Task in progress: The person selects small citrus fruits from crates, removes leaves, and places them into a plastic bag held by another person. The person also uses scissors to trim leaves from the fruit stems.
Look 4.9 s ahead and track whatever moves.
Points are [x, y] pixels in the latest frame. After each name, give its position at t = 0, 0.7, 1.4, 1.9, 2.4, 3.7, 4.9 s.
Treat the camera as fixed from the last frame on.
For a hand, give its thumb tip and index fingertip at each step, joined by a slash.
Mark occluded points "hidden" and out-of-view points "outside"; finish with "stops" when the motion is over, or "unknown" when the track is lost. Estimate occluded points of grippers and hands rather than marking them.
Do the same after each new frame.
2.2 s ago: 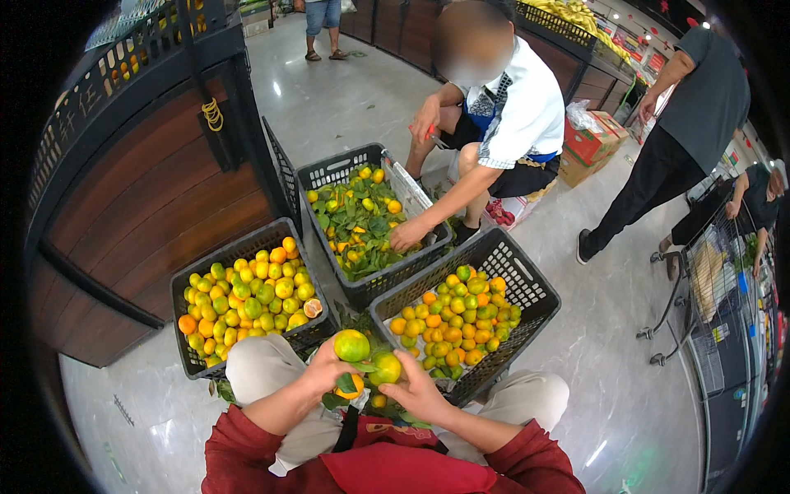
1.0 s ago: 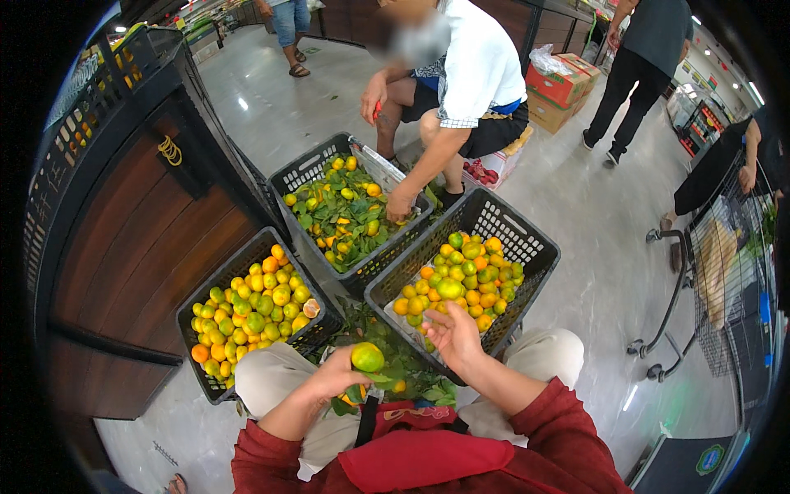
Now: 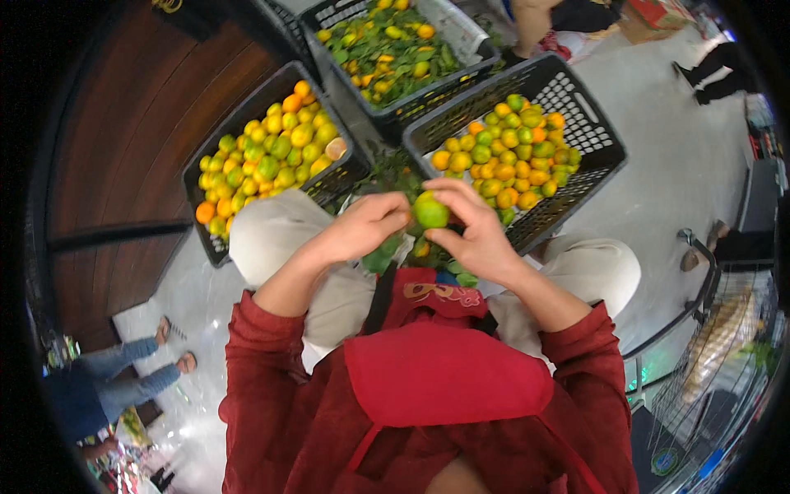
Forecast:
green-yellow citrus fruit: [431, 210] [454, 142] [444, 174] [485, 133] hidden hidden hidden
left hand: [406, 221]/[401, 225] [430, 160]/[422, 156] [416, 169]/[417, 162] [416, 176]/[430, 169] [401, 204]/[400, 205] [397, 221]/[387, 212] [494, 101]/[485, 136]
right hand: [434, 233]/[433, 201] [464, 122]/[453, 124] [453, 138]/[430, 168] [508, 113]/[473, 127] [536, 103]/[532, 100] [502, 120]/[499, 115] [474, 140]/[491, 99]

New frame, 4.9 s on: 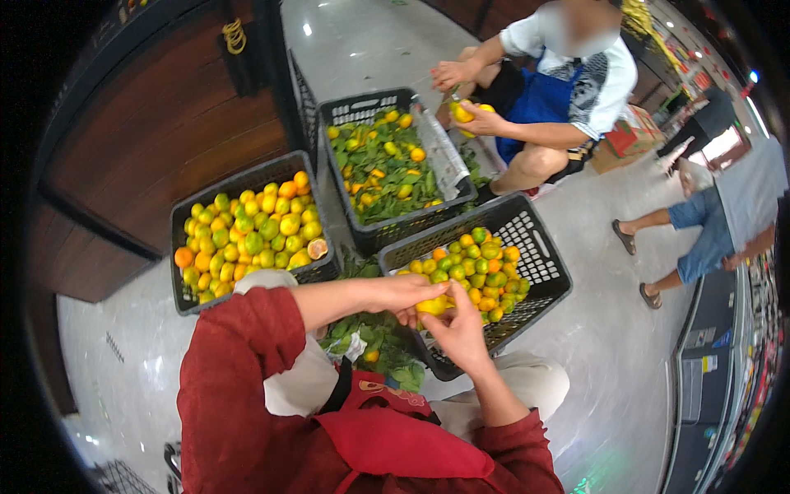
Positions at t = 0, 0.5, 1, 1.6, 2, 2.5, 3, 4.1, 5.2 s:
orange citrus fruit with long leaves: hidden hidden hidden hidden hidden [373, 258] [363, 337] [372, 382] [359, 371]
yellow-orange citrus fruit: hidden hidden hidden hidden hidden [367, 292] [392, 365] [401, 355] [390, 352]
left hand: [446, 286]/[435, 311] [388, 208]/[388, 199] [381, 210]/[384, 180] [383, 209]/[388, 189] [382, 198]/[385, 174] [357, 303]/[393, 249] [361, 338]/[365, 316] [382, 355]/[388, 355] [371, 355]/[370, 355]
right hand: [424, 315]/[444, 283] [444, 323]/[449, 299] [436, 342]/[438, 322] [429, 351]/[427, 332] [425, 355]/[422, 337] [401, 336]/[405, 312] [389, 370]/[388, 343] [395, 369]/[400, 339] [384, 357]/[394, 334]

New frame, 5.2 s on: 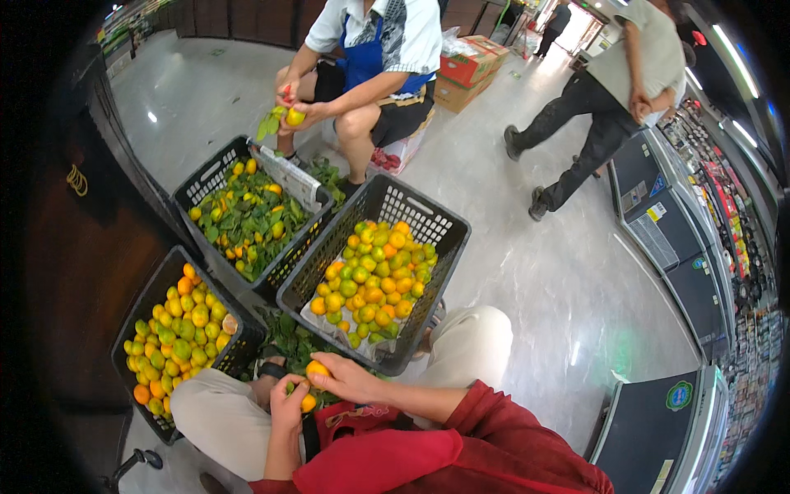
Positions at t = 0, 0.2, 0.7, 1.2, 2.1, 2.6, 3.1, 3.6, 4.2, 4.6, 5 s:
cut citrus half: [230, 324] [230, 324] [230, 324] [230, 324] [230, 324] [241, 330] [242, 327] [247, 323] [88, 295] hidden hidden
orange citrus fruit with long leaves: [306, 403] [299, 402] [311, 396] [319, 398] [196, 308] hidden hidden hidden [112, 316] hidden hidden
left hand: [306, 383]/[306, 384] [298, 382]/[298, 378] [308, 381]/[310, 378] [317, 378]/[320, 377] [207, 306]/[199, 299] [240, 347]/[235, 321] [242, 340]/[238, 325] [247, 338]/[244, 316] [93, 304]/[92, 282] unknown
right hand: [313, 379]/[314, 354] [315, 390]/[303, 362] [322, 388]/[307, 360] [326, 368]/[315, 349] [363, 319]/[356, 326] [345, 343]/[343, 342] [335, 357]/[333, 351] [338, 360]/[340, 349] [328, 363]/[325, 349] stops

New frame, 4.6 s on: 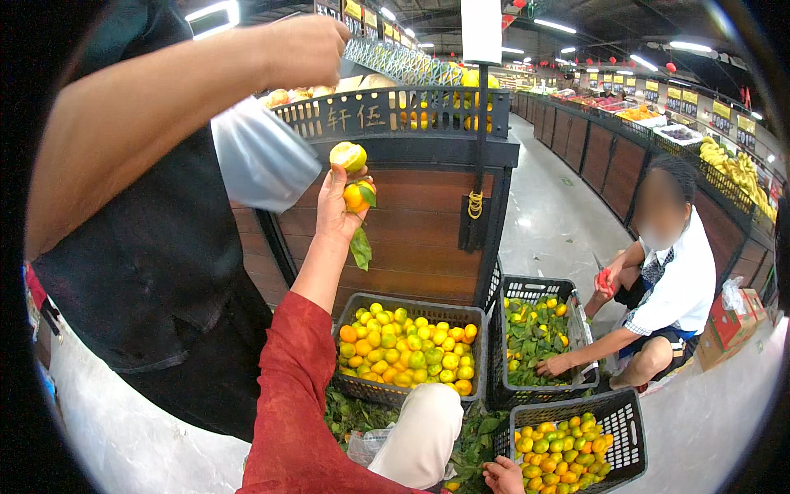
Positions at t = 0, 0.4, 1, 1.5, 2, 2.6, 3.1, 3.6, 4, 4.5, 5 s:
orange citrus fruit with long leaves: [358, 196] [348, 184] [340, 172] [487, 312] [556, 420] [541, 422] [537, 422] [533, 428] [530, 432] [531, 436] [547, 431]
left hand: [332, 165]/[350, 160] [320, 150]/[342, 147] [305, 142]/[330, 136] [492, 278]/[497, 278] [565, 424]/[565, 418] [551, 422]/[558, 417] [543, 403]/[546, 408] [532, 419]/[527, 418] [531, 420]/[525, 415] [538, 420]/[531, 421] [548, 419]/[542, 423]
right hand: [487, 465]/[492, 455] [491, 464]/[494, 455] [490, 468]/[495, 461] [508, 454]/[506, 449] [545, 433]/[542, 427] [565, 419]/[549, 408] [541, 428]/[549, 411] [526, 440]/[543, 424] [522, 443]/[539, 431] [547, 433]/[545, 426] [560, 429]/[555, 422]

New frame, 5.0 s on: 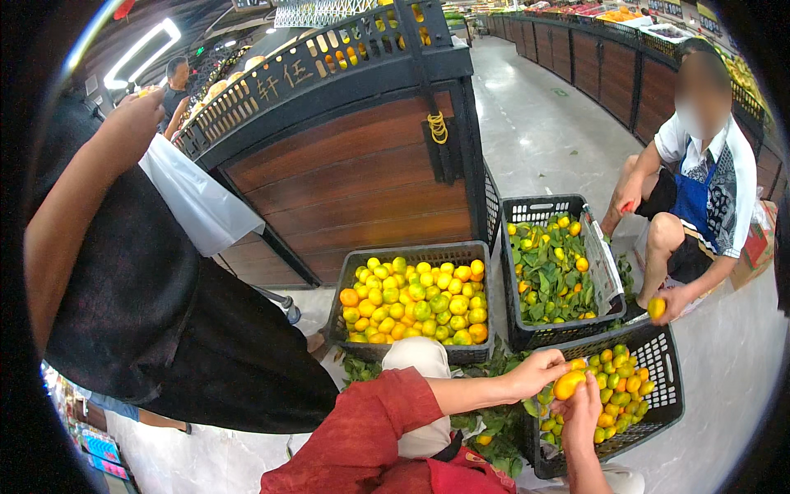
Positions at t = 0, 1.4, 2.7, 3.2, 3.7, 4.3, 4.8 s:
cluster of yellow citrus fruits on a stem: hidden hidden hidden hidden [559, 265] [592, 376] [576, 376]
left hand: [569, 369]/[564, 373] [562, 372]/[560, 377] [545, 335]/[558, 331] [549, 327]/[558, 329] [553, 262]/[557, 257] [564, 400]/[587, 383] [580, 354]/[588, 361]
right hand: [583, 383]/[577, 373] [583, 384]/[570, 380] [566, 421]/[573, 406] [559, 427]/[565, 413] [551, 428]/[558, 417] [622, 362]/[607, 346] [589, 375]/[601, 345]

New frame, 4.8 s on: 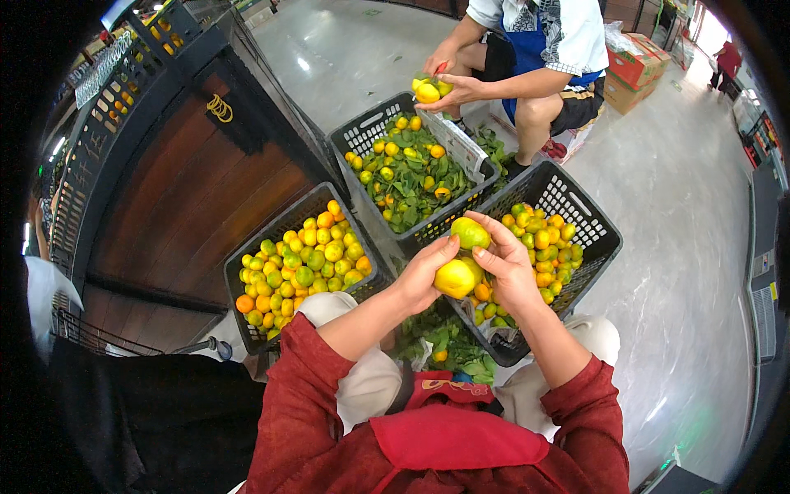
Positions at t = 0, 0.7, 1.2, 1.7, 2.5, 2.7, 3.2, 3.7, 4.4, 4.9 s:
cluster of yellow citrus fruits on a stem: [463, 258] [463, 261] [450, 273] [438, 273] [441, 267] [450, 267] [451, 278] [450, 289] [452, 265] [450, 270]
left hand: [452, 235]/[472, 237] [456, 258]/[465, 252] [439, 263]/[440, 258] [427, 248]/[432, 246] [429, 234]/[450, 227] [443, 247]/[457, 234] [445, 276]/[441, 271] [442, 257]/[441, 250] [443, 248]/[450, 248] [440, 255]/[436, 255]
right hand: [474, 251]/[471, 215] [467, 257]/[469, 223] [458, 263]/[464, 236] [465, 243]/[449, 260] [456, 283]/[461, 248] [465, 282]/[471, 248] [467, 294]/[471, 268] [471, 271]/[459, 274] [443, 282]/[462, 241] [465, 259]/[464, 238]

